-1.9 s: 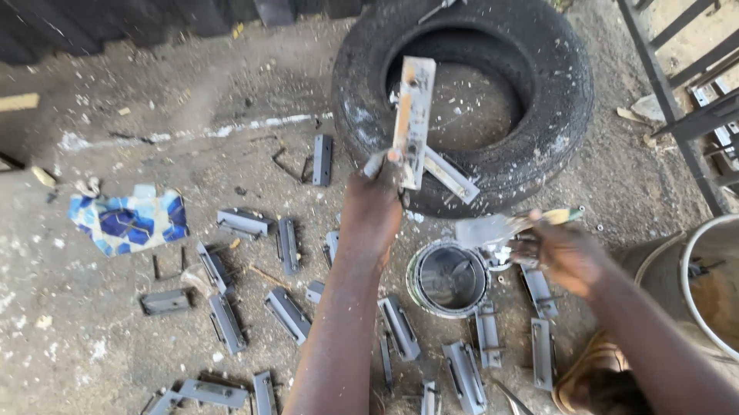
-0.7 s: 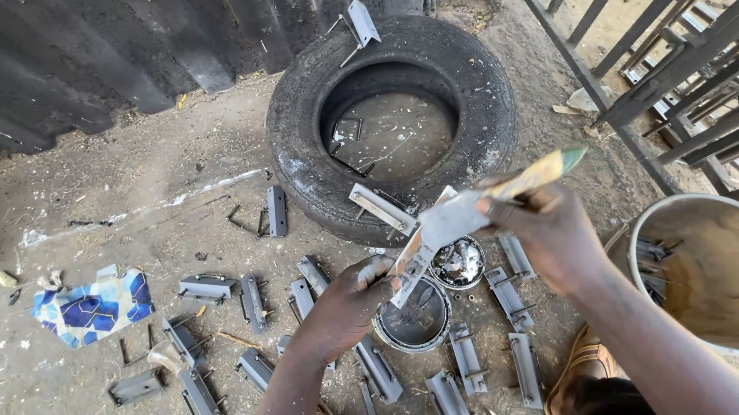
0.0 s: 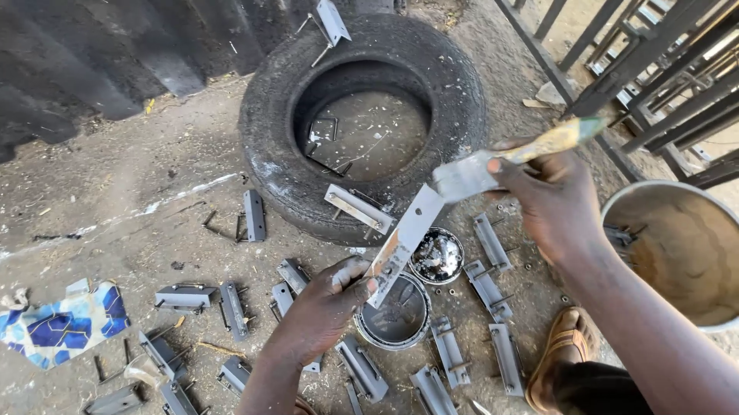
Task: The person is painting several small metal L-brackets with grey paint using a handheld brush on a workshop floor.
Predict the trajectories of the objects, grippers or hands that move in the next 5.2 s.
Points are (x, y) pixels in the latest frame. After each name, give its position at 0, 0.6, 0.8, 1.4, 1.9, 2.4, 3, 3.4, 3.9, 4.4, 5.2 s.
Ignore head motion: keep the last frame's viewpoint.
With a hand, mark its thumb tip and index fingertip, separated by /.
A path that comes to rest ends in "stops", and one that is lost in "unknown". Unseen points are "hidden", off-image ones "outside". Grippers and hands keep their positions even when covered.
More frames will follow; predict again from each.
metal L-bracket with holes: (404, 244) (392, 240) (382, 234) (390, 234) (393, 231) (408, 227) (408, 230) (417, 235) (412, 230) (379, 211) (355, 201)
paintbrush with green-tipped yellow handle: (520, 156) (440, 197) (444, 184) (486, 157) (505, 160) (530, 130) (547, 138) (549, 141) (548, 143) (463, 236) (435, 302)
left hand: (373, 279)/(366, 260) (381, 277)/(385, 262) (374, 272)/(381, 271) (369, 270)/(376, 256) (346, 249)/(365, 266) (359, 264)/(366, 263) (361, 264)/(387, 260) (370, 262)/(386, 256) (364, 261)/(392, 262) (349, 258)/(356, 245) (339, 258)/(352, 240)
right hand: (493, 171)/(491, 170) (433, 205)/(425, 202) (435, 190)/(428, 181) (455, 170)/(461, 160) (467, 174)/(470, 155) (506, 141)/(504, 133) (514, 149)/(511, 135) (534, 147)/(523, 137) (511, 151)/(519, 136) (438, 248)/(425, 222) (414, 315)/(389, 295)

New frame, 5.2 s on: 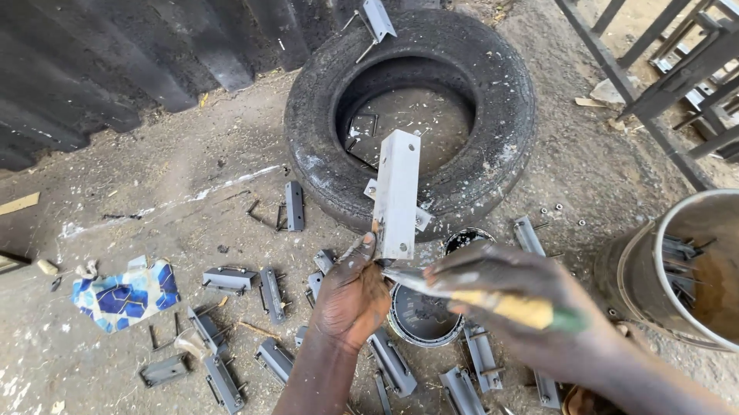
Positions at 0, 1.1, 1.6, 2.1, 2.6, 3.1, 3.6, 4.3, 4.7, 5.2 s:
metal L-bracket with holes: (397, 195) (444, 207) (459, 237) (435, 229) (398, 205) (383, 206) (420, 273) (423, 221) (414, 220) (368, 181)
paintbrush with green-tipped yellow handle: (479, 297) (518, 202) (566, 156) (513, 192) (516, 168) (471, 192) (419, 265) (422, 256) (416, 261) (526, 189)
left hand: (379, 250)/(392, 233) (405, 254)/(429, 241) (432, 266)/(421, 258) (417, 273)/(423, 278) (384, 240)/(395, 244) (364, 247)/(364, 245) (399, 279)/(408, 266) (409, 253)/(415, 269) (409, 238)/(412, 265) (331, 235)/(344, 234)
right hand: (457, 310)/(433, 288) (507, 211)/(492, 204) (544, 165)/(535, 167) (495, 202)/(482, 194) (505, 174)/(498, 165) (448, 197)/(459, 215) (441, 274)/(426, 257) (451, 254)/(435, 247) (436, 260)/(425, 244) (507, 161)/(486, 185)

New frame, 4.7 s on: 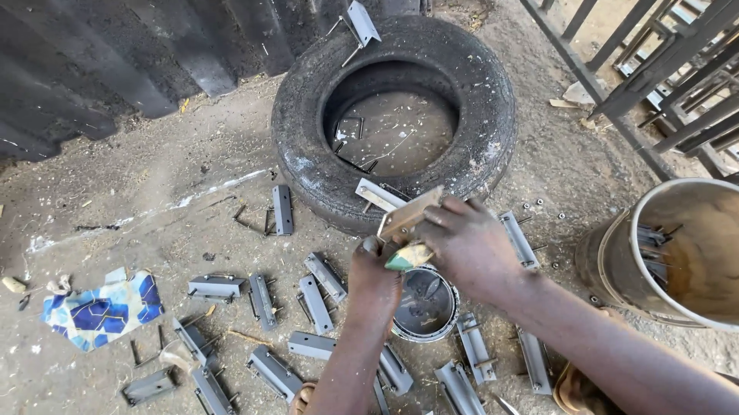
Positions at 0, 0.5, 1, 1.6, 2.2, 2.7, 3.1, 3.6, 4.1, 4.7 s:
metal L-bracket with holes: (411, 214) (368, 176) (351, 171) (324, 186) (382, 193) (433, 205) (430, 211) (399, 253) (391, 244) (409, 250)
paintbrush with green-tipped yellow handle: (413, 255) (518, 180) (430, 280) (421, 284) (509, 195) (495, 180) (523, 165) (496, 210) (493, 210) (458, 218)
left hand: (409, 231)/(412, 257) (333, 230)/(346, 228) (338, 214)/(346, 226) (313, 215)/(323, 227) (358, 221)/(368, 228) (397, 233)/(399, 245) (393, 235)/(395, 246) (372, 266)/(371, 271) (362, 262)/(362, 267) (367, 258)/(377, 268)
right hand: (433, 253)/(422, 238) (500, 153)/(480, 178) (425, 292)/(423, 278) (418, 294)/(424, 302) (503, 200)/(505, 195) (481, 184)/(483, 188) (506, 173)/(506, 170) (487, 217)/(485, 217) (479, 210)/(478, 213) (445, 238)/(444, 220)

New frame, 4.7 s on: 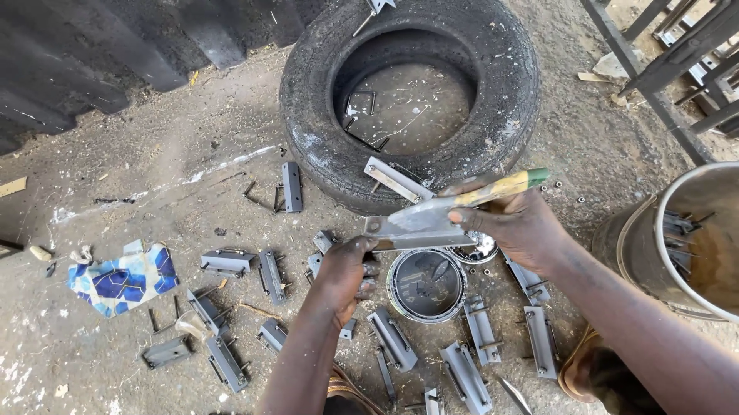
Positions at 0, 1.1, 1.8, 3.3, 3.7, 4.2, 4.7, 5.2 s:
metal L-bracket with holes: (416, 232) (413, 219) (398, 212) (401, 219) (405, 218) (403, 216) (406, 217) (403, 211)
paintbrush with green-tipped yellow handle: (468, 201) (484, 172) (515, 153) (436, 183) (425, 200) (445, 174) (446, 181) (451, 173)
left hand: (372, 239)/(382, 250) (373, 237)/(380, 246) (357, 231)/(365, 241) (365, 225)/(372, 239) (362, 219)/(370, 237) (365, 218)/(374, 237) (358, 224)/(377, 234) (353, 226)/(373, 230)
right hand: (453, 221)/(452, 202) (479, 193)/(478, 179) (504, 178)/(501, 160) (413, 205)/(410, 191) (418, 211)/(416, 198) (432, 205)/(430, 188) (438, 205)/(438, 185) (441, 208)/(443, 188)

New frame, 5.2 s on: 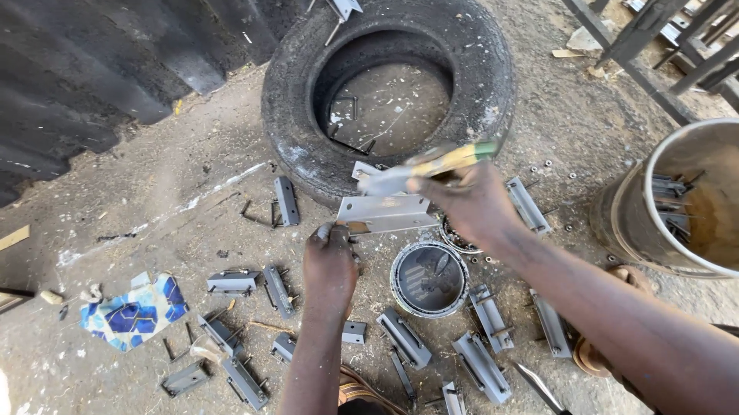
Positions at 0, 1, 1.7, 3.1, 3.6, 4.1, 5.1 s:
metal L-bracket with holes: (387, 213) (356, 193) (372, 196) (360, 191) (352, 186) (371, 206) (336, 216)
paintbrush with green-tipped yellow handle: (427, 169) (480, 151) (417, 220) (450, 151) (521, 105) (507, 121) (475, 196)
left hand: (340, 235)/(361, 235) (308, 215)/(318, 226) (331, 222)/(353, 227) (318, 220)/(324, 222) (302, 218)/(309, 214) (330, 228)/(320, 222) (298, 230)/(302, 249)
right hand: (421, 204)/(422, 185) (467, 165)/(467, 153) (403, 232)/(402, 225) (431, 171)/(439, 157) (495, 125)/(504, 117) (489, 145)/(490, 127) (447, 195)/(467, 209)

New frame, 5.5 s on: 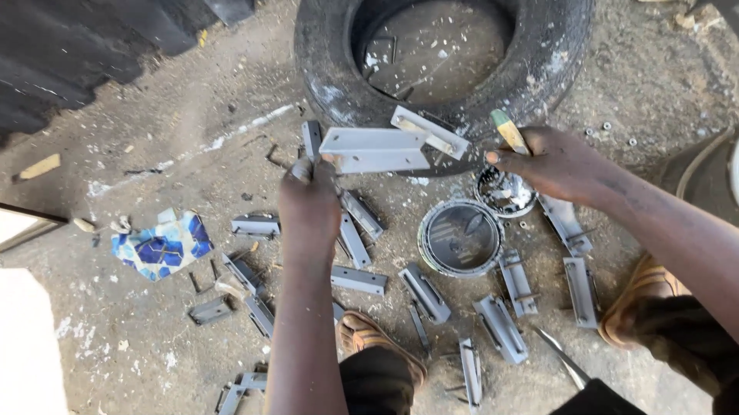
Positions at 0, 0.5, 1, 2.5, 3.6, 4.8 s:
metal L-bracket with holes: (373, 150) (383, 106) (435, 160) hidden (358, 175) (439, 254)
paintbrush with green-tipped yellow handle: (517, 148) (535, 195) (479, 193) (485, 205) (513, 189) outside
left hand: (322, 170)/(334, 182) (355, 173)/(357, 173) (414, 192)/(429, 190) (460, 221)/(458, 217) (300, 196)/(323, 189) (433, 316)/(431, 300)
right hand: (499, 154)/(507, 159) (522, 185)/(538, 196) (478, 196)/(459, 177) (484, 214)/(477, 203) (491, 205)/(499, 177) outside

